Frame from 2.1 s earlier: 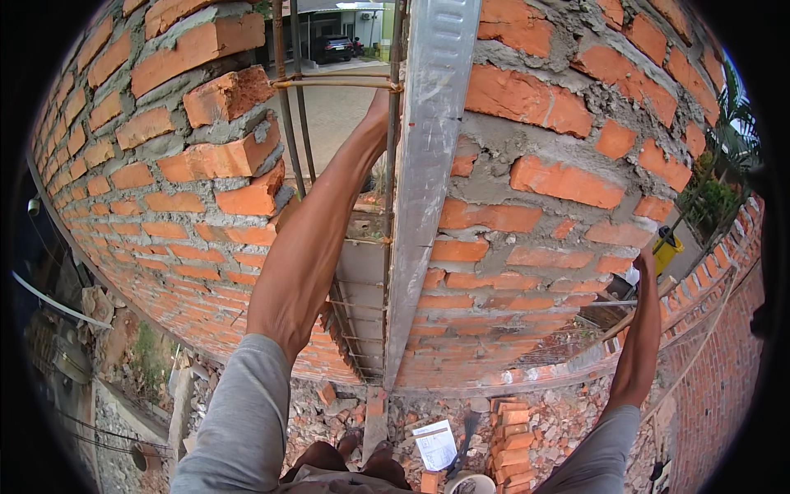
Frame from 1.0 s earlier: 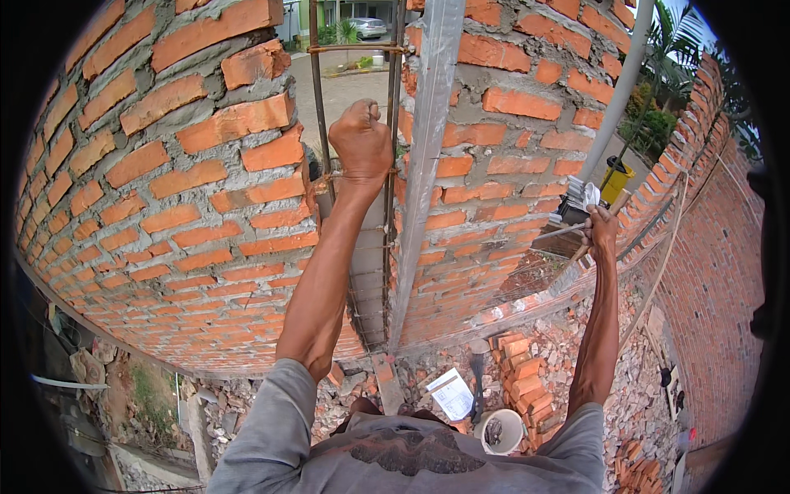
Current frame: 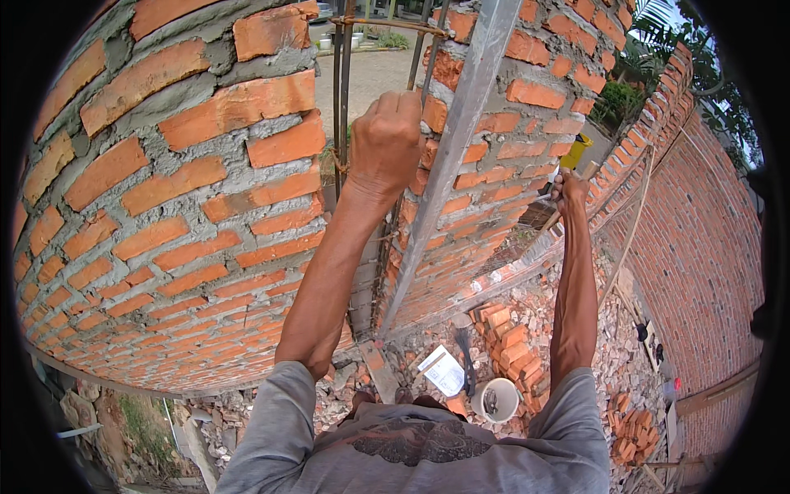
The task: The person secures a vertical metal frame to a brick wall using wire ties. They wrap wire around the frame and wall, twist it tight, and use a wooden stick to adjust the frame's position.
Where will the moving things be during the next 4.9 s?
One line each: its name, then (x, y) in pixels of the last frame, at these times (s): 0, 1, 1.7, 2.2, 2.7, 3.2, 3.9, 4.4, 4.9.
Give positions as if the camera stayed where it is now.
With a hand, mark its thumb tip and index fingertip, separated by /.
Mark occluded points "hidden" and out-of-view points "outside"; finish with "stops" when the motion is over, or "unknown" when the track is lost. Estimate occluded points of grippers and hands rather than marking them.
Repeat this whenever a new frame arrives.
left hand: (405, 121)/(410, 113) (346, 148)/(359, 129) (416, 170)/(430, 158) (372, 172)/(369, 146) (380, 193)/(414, 137) (375, 179)/(422, 127) (471, 410)/(487, 402) (492, 484)/outside (466, 487)/(534, 493)
right hand: (563, 170)/(560, 171) (584, 172)/(580, 176) (550, 153)/(545, 149) (586, 213)/(585, 212) (565, 332)/(563, 329) (532, 383)/(529, 382) (493, 397)/(497, 397) (479, 422)/(480, 427) (485, 426)/(485, 428)

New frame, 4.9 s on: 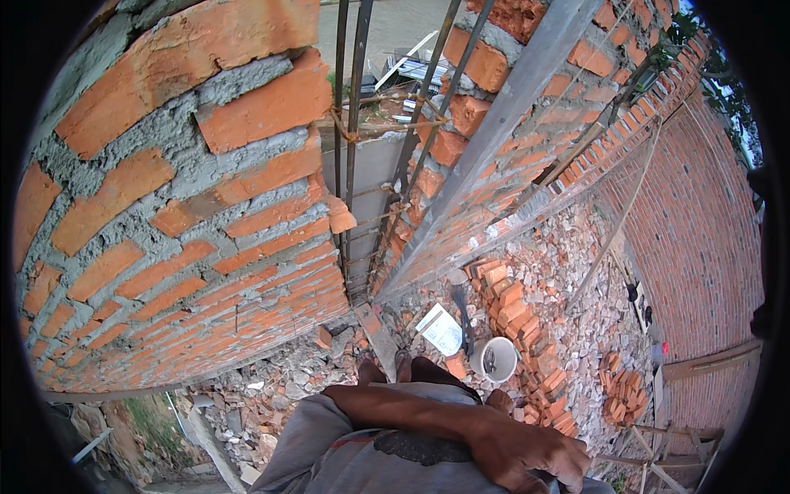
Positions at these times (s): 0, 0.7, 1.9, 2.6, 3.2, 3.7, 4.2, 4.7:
left hand: outside (469, 373)/(474, 370) (391, 362)/(390, 359) (409, 354)/(414, 347) (402, 351)/(406, 345) (414, 365)/(416, 358) (422, 351)/(416, 348) (417, 352)/(410, 350)
right hand: (489, 391)/(489, 393) (493, 372)/(489, 374) (514, 394)/(519, 392) (481, 370)/(472, 366) (484, 362)/(477, 356) (483, 359)/(477, 355) (475, 362)/(468, 360) (473, 363)/(465, 357)

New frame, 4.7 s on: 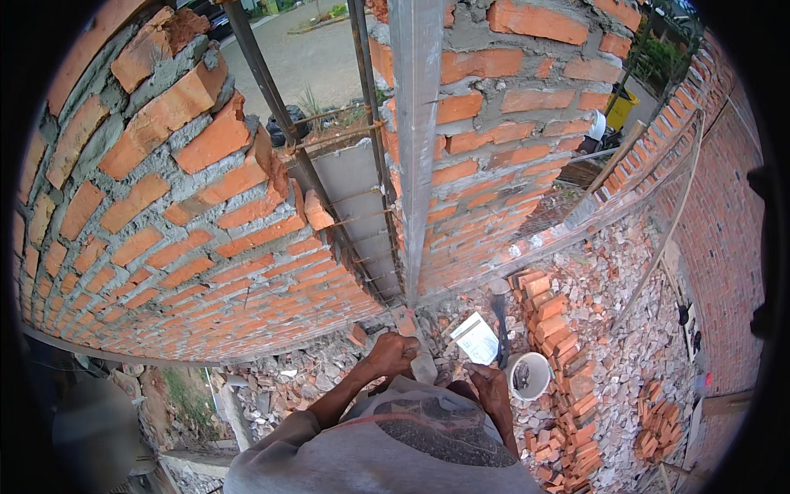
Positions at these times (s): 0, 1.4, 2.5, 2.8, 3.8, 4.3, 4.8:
left hand: (417, 353)/(412, 351) (386, 350)/(386, 347) (428, 353)/(433, 357) (427, 348)/(429, 348) (430, 347)/(432, 347) (420, 343)/(420, 341) (417, 339)/(416, 336)
right hand: (474, 373)/(468, 366) (510, 380)/(506, 378) (502, 400)/(498, 398) (511, 393)/(509, 393) (539, 396)/(535, 396) (519, 426)/(516, 433) (533, 418)/(524, 421)

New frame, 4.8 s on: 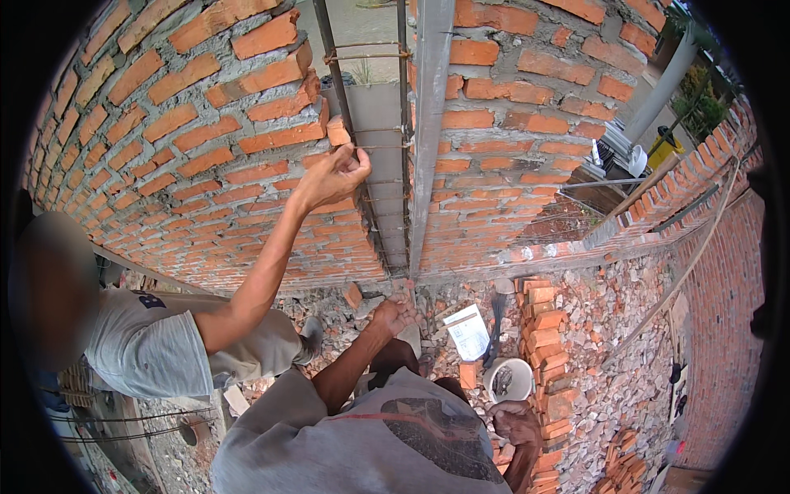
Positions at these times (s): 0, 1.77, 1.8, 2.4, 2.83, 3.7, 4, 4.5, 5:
left hand: (407, 301)/(407, 297) (386, 323)/(388, 315) (381, 319)/(383, 311) (419, 320)/(422, 317) (414, 324)/(419, 317) (419, 306)/(422, 303) (424, 309)/(430, 308) (381, 291)/(383, 291) (354, 276)/(354, 272)
right hand: (501, 410)/(491, 412) (498, 398)/(493, 401) (502, 393)/(497, 396) (464, 394)/(461, 387) (470, 381)/(461, 375) (485, 357)/(481, 354) (450, 373)/(441, 371) (464, 380)/(465, 379) (473, 380)/(470, 383)

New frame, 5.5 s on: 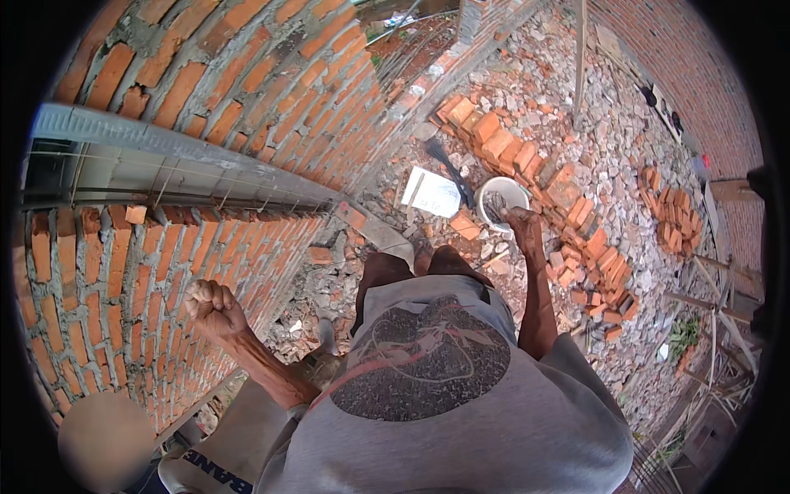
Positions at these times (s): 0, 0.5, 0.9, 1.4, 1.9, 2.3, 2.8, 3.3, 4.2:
bundle of dark tie wires: (449, 169) (449, 169) (449, 169) (449, 169) (449, 170) (456, 155) (456, 177) (458, 181) (440, 202)
left hand: (203, 288)/(197, 286) (308, 330)/(312, 334) (380, 284)/(385, 277) (365, 292)/(368, 294) (380, 299)/(381, 305) (409, 231)/(410, 245) (435, 149)/(444, 162) (436, 145)/(451, 163) (421, 165)/(431, 170)
right hand: (504, 213)/(507, 222) (500, 258)/(504, 263) (393, 275)/(396, 277) (454, 224)/(460, 223) (466, 201)/(470, 199) (471, 199)/(476, 204) (476, 206)/(473, 186) (488, 199)/(483, 194) (610, 149)/(602, 164)

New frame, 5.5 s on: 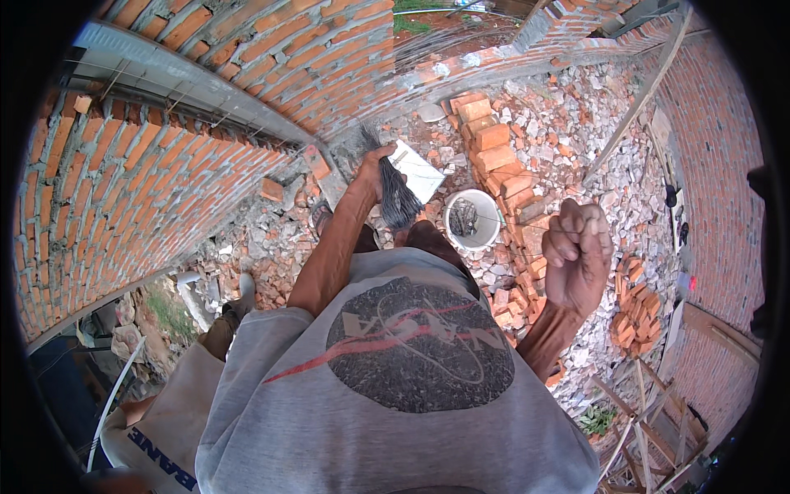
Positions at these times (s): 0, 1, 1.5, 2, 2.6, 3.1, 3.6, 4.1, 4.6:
bundle of dark tie wires: (393, 188) (446, 151) (446, 151) (446, 151) (446, 151) hidden hidden hidden hidden
thin strand of tie wire: (578, 210) (455, 196) (408, 147) (412, 150) (405, 90) (399, 108) (397, 115) (387, 91) (369, 100)
left hand: (393, 143)/(401, 155) (446, 180)/(453, 181) (390, 104)/(398, 104) (408, 113)/(418, 114) (377, 97)/(378, 70) (380, 71)/(379, 43) (369, 91)/(379, 78) (405, 178)/(414, 156) (364, 80)/(382, 76)
right hand: (593, 222)/(580, 224) (456, 222)/(456, 213) (463, 236)/(457, 244) (517, 212)/(536, 181) (437, 91)/(426, 88) (416, 132)/(406, 139) (414, 130)/(404, 135) (392, 94)/(374, 109) (396, 130)/(375, 134)

